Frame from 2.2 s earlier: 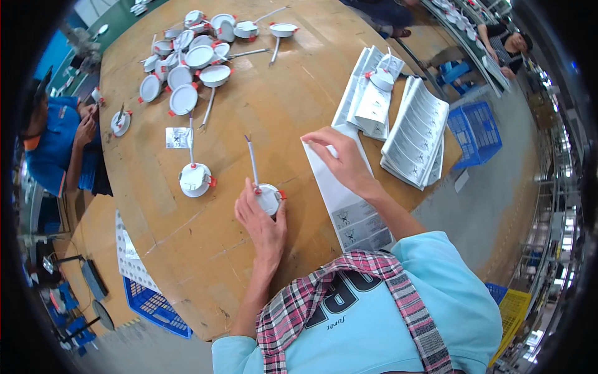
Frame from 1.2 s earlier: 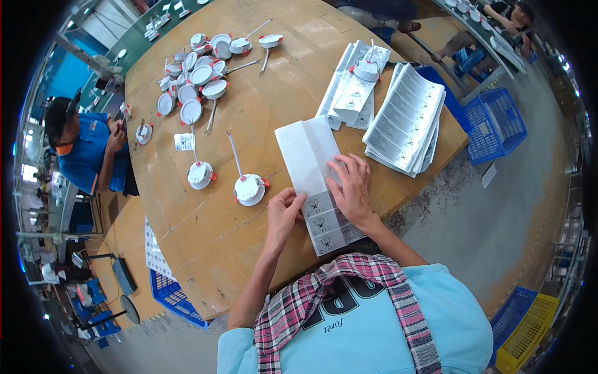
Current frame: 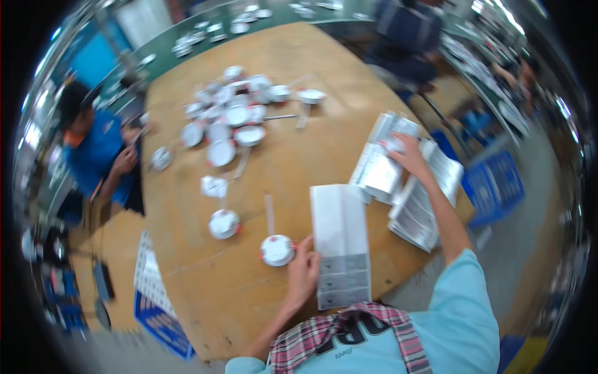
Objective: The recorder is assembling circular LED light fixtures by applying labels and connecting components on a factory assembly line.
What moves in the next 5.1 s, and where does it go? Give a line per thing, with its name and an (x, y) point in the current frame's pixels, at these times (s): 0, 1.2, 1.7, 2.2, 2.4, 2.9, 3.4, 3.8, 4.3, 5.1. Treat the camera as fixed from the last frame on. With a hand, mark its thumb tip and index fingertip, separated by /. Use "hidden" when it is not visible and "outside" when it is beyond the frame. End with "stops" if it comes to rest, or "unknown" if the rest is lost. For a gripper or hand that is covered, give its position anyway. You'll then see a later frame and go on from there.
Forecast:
white round LED downlight with red clips and cable: (394, 147) (409, 151) (397, 148) (400, 141) (379, 140) (364, 158) (246, 251) (223, 254) (222, 260) (234, 264)
white round LED downlight with red clips and cable: (311, 96) (311, 96) (311, 96) (311, 96) (311, 96) (311, 96) (311, 96) (312, 94) (344, 93) (381, 150)
left hand: (315, 256)/(309, 239) (324, 258)/(312, 236) (327, 255)/(310, 235) (288, 268)/(284, 249) (194, 244)/(193, 231) (202, 228)/(200, 220) (244, 256)/(237, 236) (215, 257)/(211, 240) (215, 262)/(211, 245) (226, 261)/(223, 247)
right hand: (388, 156)/(391, 135) (395, 158)/(395, 140) (397, 154)/(396, 137) (394, 148)/(397, 129) (380, 150)/(384, 129) (366, 170)/(367, 141) (266, 245)/(253, 213) (311, 105)/(313, 90) (352, 83)/(350, 89) (379, 150)/(378, 138)

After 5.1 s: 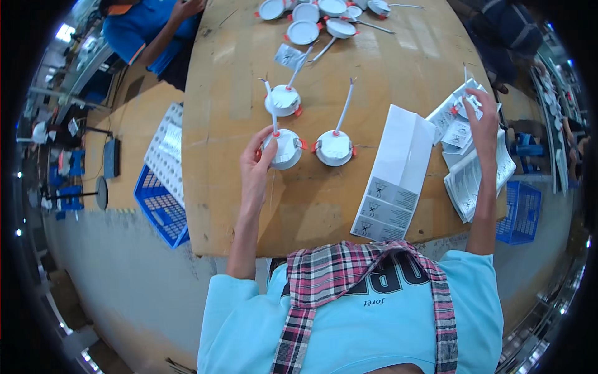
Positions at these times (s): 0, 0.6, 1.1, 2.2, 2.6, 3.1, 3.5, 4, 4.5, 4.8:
white round LED downlight with red clips and cable: (283, 149) (275, 161) (281, 163) stops
silver printed label: (392, 194) (392, 194) (392, 194) (388, 196) (395, 205) (390, 201) (424, 197) (440, 205) (368, 195) (349, 172)
left hand: (276, 142)/(277, 126) (270, 156)/(269, 146) (296, 178)/(292, 163) (371, 182)/(365, 168) (379, 190)/(372, 171) (373, 185)/(369, 168) (367, 178)/(365, 157) (395, 197)/(381, 160) (355, 198)/(351, 188) (297, 168)/(270, 145)
right hand: (466, 105)/(469, 94) (354, 151)/(353, 146) (402, 179)/(401, 172) (384, 195)/(388, 187) (388, 203)/(394, 198) (383, 203)/(389, 195) (436, 195)/(441, 191) (445, 183)/(449, 179) (381, 192)/(384, 186) (363, 168)/(364, 166)

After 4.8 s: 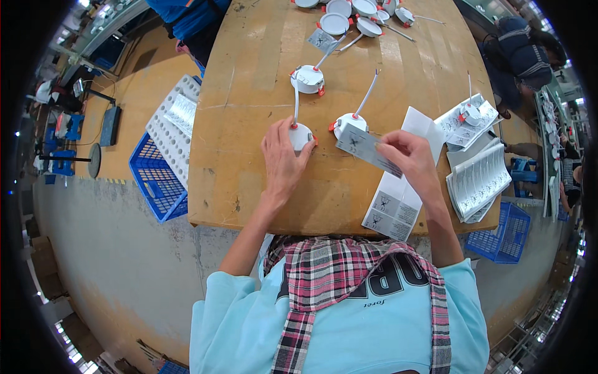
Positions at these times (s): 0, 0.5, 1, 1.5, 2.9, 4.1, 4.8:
white round LED downlight with red clips and cable: (299, 138) (304, 165) stops
silver printed label: (369, 150) (318, 139) (307, 128) (308, 130) (307, 128) (318, 121) (310, 126)
left hand: (312, 144)/(290, 117) (296, 137)/(287, 123) (291, 120)/(290, 121) (292, 123)/(291, 124) (291, 121)/(290, 122) (310, 144)/(284, 114) (297, 121)/(298, 122)
right hand: (381, 148)/(381, 148) (324, 132)/(325, 132) (319, 127)/(318, 121) (319, 127)/(319, 121) (320, 121)/(323, 127) (326, 114)/(330, 121) (322, 118)/(325, 126)

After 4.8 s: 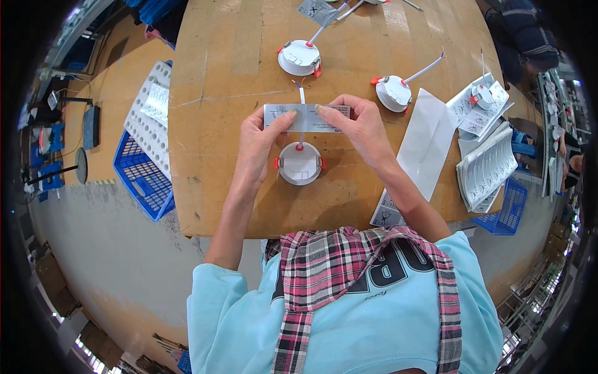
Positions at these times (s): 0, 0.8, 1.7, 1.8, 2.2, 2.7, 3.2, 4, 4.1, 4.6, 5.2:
silver printed label: (306, 118) (306, 115) (306, 114) (309, 113) (307, 112) (294, 123) (299, 123) (300, 115) (302, 115) (301, 110) (303, 106)
left hand: (291, 114)/(291, 113) (291, 111)/(292, 109) (295, 108)/(299, 104) (296, 108)/(300, 105) (302, 109)/(303, 106) (297, 100)/(310, 81) (313, 116)/(327, 104) (308, 108)/(307, 104) (307, 108)/(307, 104) (299, 102)/(299, 100) (294, 95)/(301, 94)
right hand: (322, 109)/(325, 116) (321, 107)/(324, 114) (315, 101)/(317, 97) (309, 109)/(311, 106) (312, 112)/(315, 110) (313, 131)/(314, 117) (313, 134)/(317, 123) (317, 119)/(323, 111) (317, 115)/(324, 111) (318, 109)/(323, 107) (322, 103)/(323, 101)

